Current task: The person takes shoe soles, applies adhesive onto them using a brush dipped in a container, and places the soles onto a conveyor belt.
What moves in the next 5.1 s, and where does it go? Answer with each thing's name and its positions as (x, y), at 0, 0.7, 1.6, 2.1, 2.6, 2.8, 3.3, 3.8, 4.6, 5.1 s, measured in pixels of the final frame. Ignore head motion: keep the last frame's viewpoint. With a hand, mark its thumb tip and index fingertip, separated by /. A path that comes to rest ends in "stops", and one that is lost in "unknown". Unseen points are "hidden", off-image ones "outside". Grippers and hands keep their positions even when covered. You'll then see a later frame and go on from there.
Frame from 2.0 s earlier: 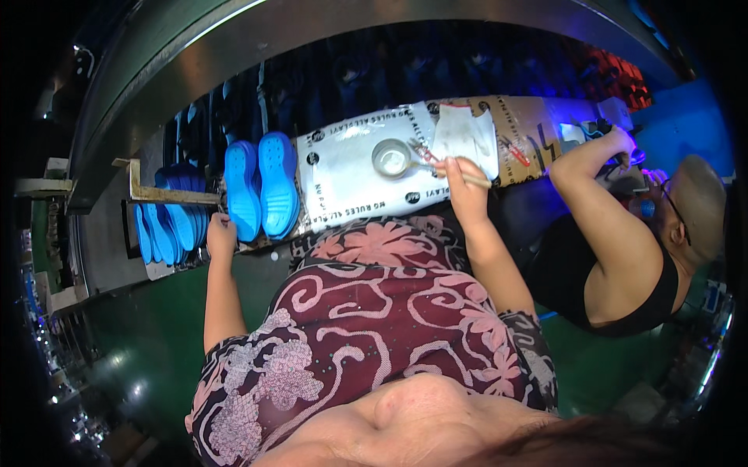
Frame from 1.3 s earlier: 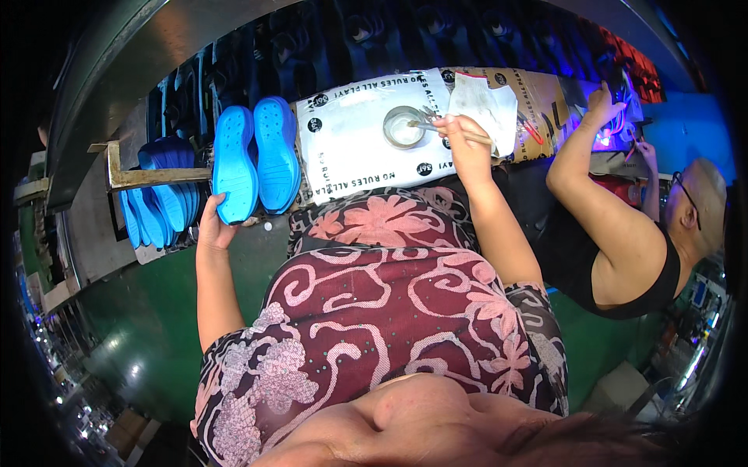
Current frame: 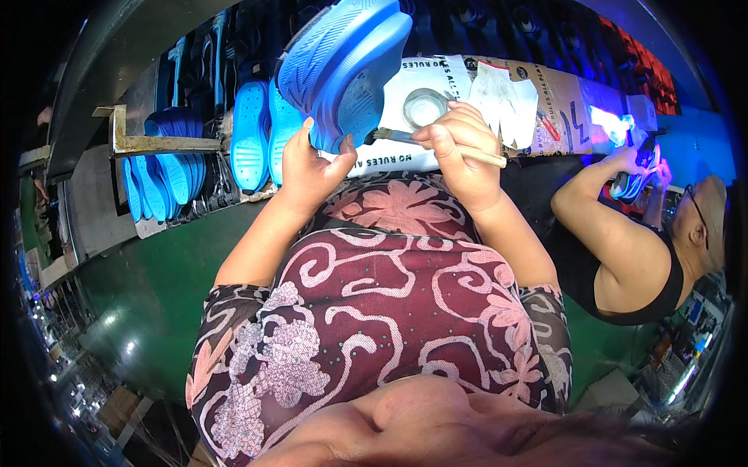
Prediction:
wooden-handled glue brush: (438, 145) (427, 155) (460, 160) (463, 164) (512, 160) (508, 176) (503, 174) (445, 144) (452, 148) (462, 158)
blue shoe sole: (341, 70) (352, 81) (386, 105) (381, 98) outside (582, 91) hidden hidden hidden hidden
blue shoe sole: (284, 134) (284, 134) (284, 134) (284, 134) (284, 134) (284, 134) (284, 134) (267, 126) (273, 125) (338, 65)
left hand: (350, 142)/(338, 119) (353, 141)/(346, 118) (363, 144)/(359, 117) (367, 141)/(353, 109) (349, 109)/(341, 50) (495, 132)/(513, 76) (591, 64)/(597, 54) (264, 150)/(259, 144) (258, 149)/(266, 148) (357, 135)/(342, 104)
right hand: (430, 129)/(429, 140) (413, 145)/(417, 149) (424, 137)/(421, 146) (429, 139)/(424, 145) (501, 138)/(487, 146) (509, 156)/(492, 162) (506, 158)/(489, 162) (443, 128)/(428, 137) (449, 131)/(430, 140) (461, 139)/(447, 150)

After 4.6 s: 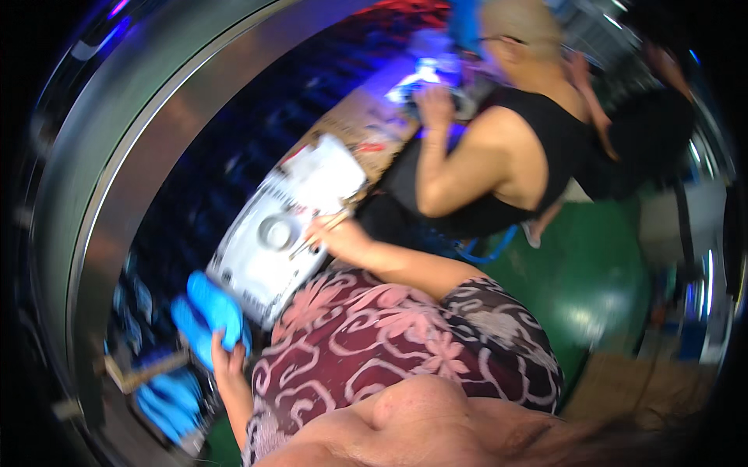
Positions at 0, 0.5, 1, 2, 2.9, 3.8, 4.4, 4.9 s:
wooden-handled glue brush: (320, 232) (316, 240) (313, 245) (309, 260) (307, 246) (386, 203) (349, 210) (334, 223)
blue shoe sole: (216, 308) (211, 253) (214, 248) (207, 269) (205, 252) outside hidden hidden
blue shoe sole: (192, 329) (192, 329) (192, 329) (192, 329) (192, 329) (192, 329) (207, 323) (209, 325)
left hand: (222, 330)/(226, 326) (261, 278)/(239, 265) (264, 279)/(244, 265) (266, 277)/(252, 268) (260, 273)/(239, 263) outside (207, 337)/(188, 333) (213, 346)/(208, 347)
right hand: (308, 225)/(305, 241) (304, 232)/(307, 243) (302, 243)/(306, 250) (295, 262)/(300, 263) (295, 244)/(299, 251) (379, 191)/(372, 203) (345, 198)/(340, 213) (328, 209)/(326, 222)

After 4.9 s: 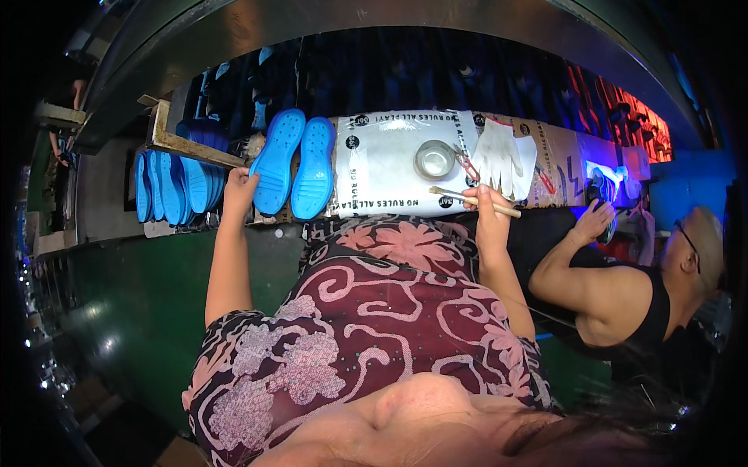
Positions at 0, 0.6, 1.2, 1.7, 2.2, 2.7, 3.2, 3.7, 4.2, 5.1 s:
wooden-handled glue brush: (473, 201) (476, 194) (458, 208) (462, 208) (456, 210) (460, 205) (489, 209) (509, 231) (508, 226) (478, 178)
blue shoe sole: (276, 161) (326, 117) (370, 108) (366, 109) (352, 113) (351, 107) (366, 98) hidden hidden hidden
left hand: (256, 179)/(250, 175) (347, 172)/(338, 155) (377, 175)/(366, 150) (376, 176)/(365, 154) (381, 173)/(375, 153) (379, 166)/(373, 146) (391, 162)/(387, 141) (598, 124)/(591, 106) (504, 109)/(506, 94) (298, 188)/(304, 187)
right hand: (482, 188)/(467, 193) (482, 178)/(462, 186) (451, 194)/(446, 202) (453, 194)/(448, 201) (451, 197)/(444, 201) (460, 194)/(452, 200) (488, 196)/(478, 204) (516, 215)/(500, 222) (515, 214)/(498, 217) (476, 167)/(468, 172)

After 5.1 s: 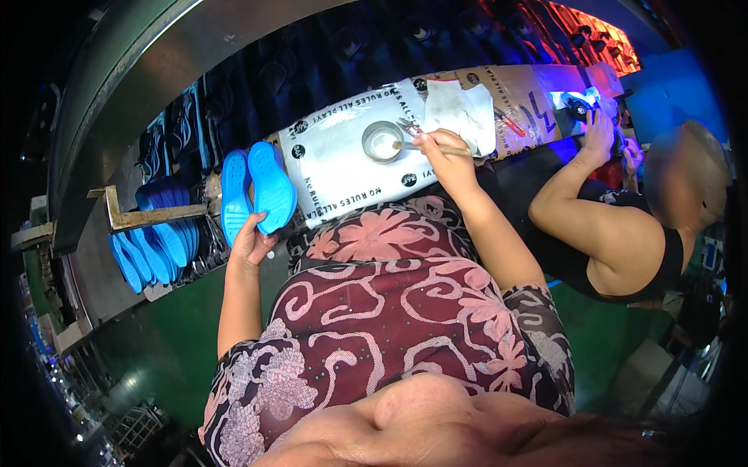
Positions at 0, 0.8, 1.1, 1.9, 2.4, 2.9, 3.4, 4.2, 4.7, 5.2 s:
wooden-handled glue brush: (430, 147) (417, 145) (436, 149) (405, 183) (403, 184) (407, 194) (422, 186) (482, 186) (451, 175) (417, 177)
blue shoe sole: (271, 187) (260, 164) (266, 136) (279, 135) (273, 138) (268, 140) (278, 131) hidden hidden hidden
left hand: (262, 215)/(268, 211) (290, 201)/(280, 187) (314, 175)/(297, 160) (325, 176)/(312, 156) (325, 175)/(308, 154) stops
right hand: (424, 137)/(419, 144) (410, 136)/(407, 141) (441, 132)/(424, 142) (392, 172)/(393, 181) (392, 171)/(390, 179) (388, 185)/(393, 188) (404, 175)/(410, 179) (480, 170)/(466, 178) (449, 160)/(434, 169) (408, 164)/(399, 174)

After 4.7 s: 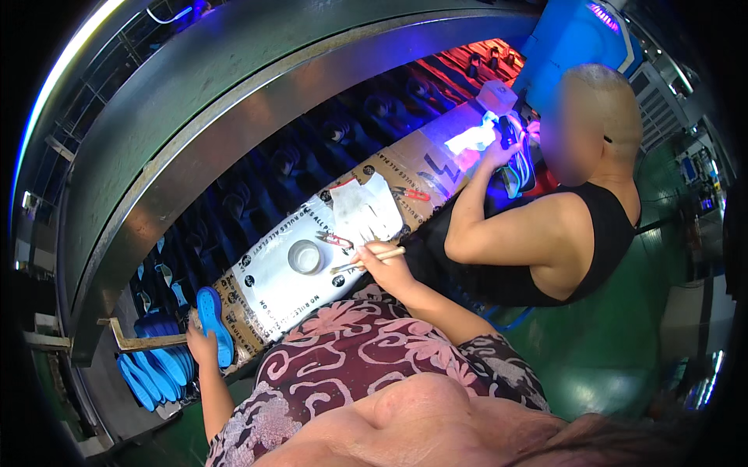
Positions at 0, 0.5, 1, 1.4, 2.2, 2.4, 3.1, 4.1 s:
wooden-handled glue brush: (368, 260) (344, 273) (351, 261) (323, 281) (320, 289) (326, 284) (319, 291) (369, 267)
blue shoe sole: (214, 325) (221, 332) (222, 304) (233, 254) (234, 259) (233, 262) (229, 268) (199, 248)
left hand: (208, 331)/(190, 318) (217, 354)/(208, 354) (244, 325)/(238, 314) (266, 298)/(251, 284) (270, 300)/(250, 282) (270, 300)/(251, 283) (274, 298)/(257, 287) (249, 298)/(224, 274)
right hand: (360, 250)/(354, 261) (332, 265)/(330, 275) (344, 247)/(343, 262) (311, 272)/(314, 284) (306, 285)/(313, 287) (310, 280)/(318, 283) (304, 288)/(309, 291) (353, 257)/(352, 267)

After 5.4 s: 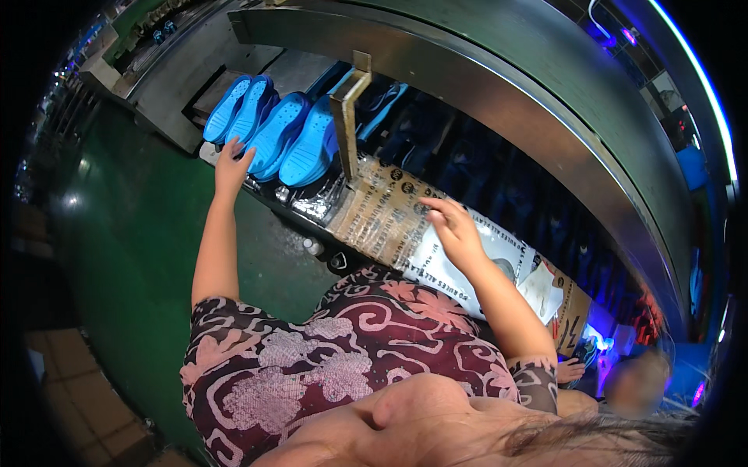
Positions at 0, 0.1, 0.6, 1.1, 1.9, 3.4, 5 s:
stack of blue shoe soles: (278, 135) (278, 135) (284, 126) (278, 207) (381, 190) (426, 205) (426, 205)
stack of blue shoe soles: (313, 145) (313, 145) (320, 141) (327, 200) (421, 205) stops
blue shoe sole: (310, 141) (310, 141) (319, 145) (329, 201) (408, 219) (429, 211) (480, 208)
left hand: (251, 148)/(233, 138) (256, 134)/(242, 121) (291, 123)/(288, 128) (287, 225)/(284, 213) (365, 197)/(355, 178) (427, 255)/(424, 236) (471, 261)/(479, 240)
right hand: (431, 216)/(425, 201) (392, 199)/(388, 186) (314, 167)/(344, 163) (337, 221)/(346, 195) (444, 253)/(454, 234) (522, 284)/(514, 288) (520, 289)/(510, 291)

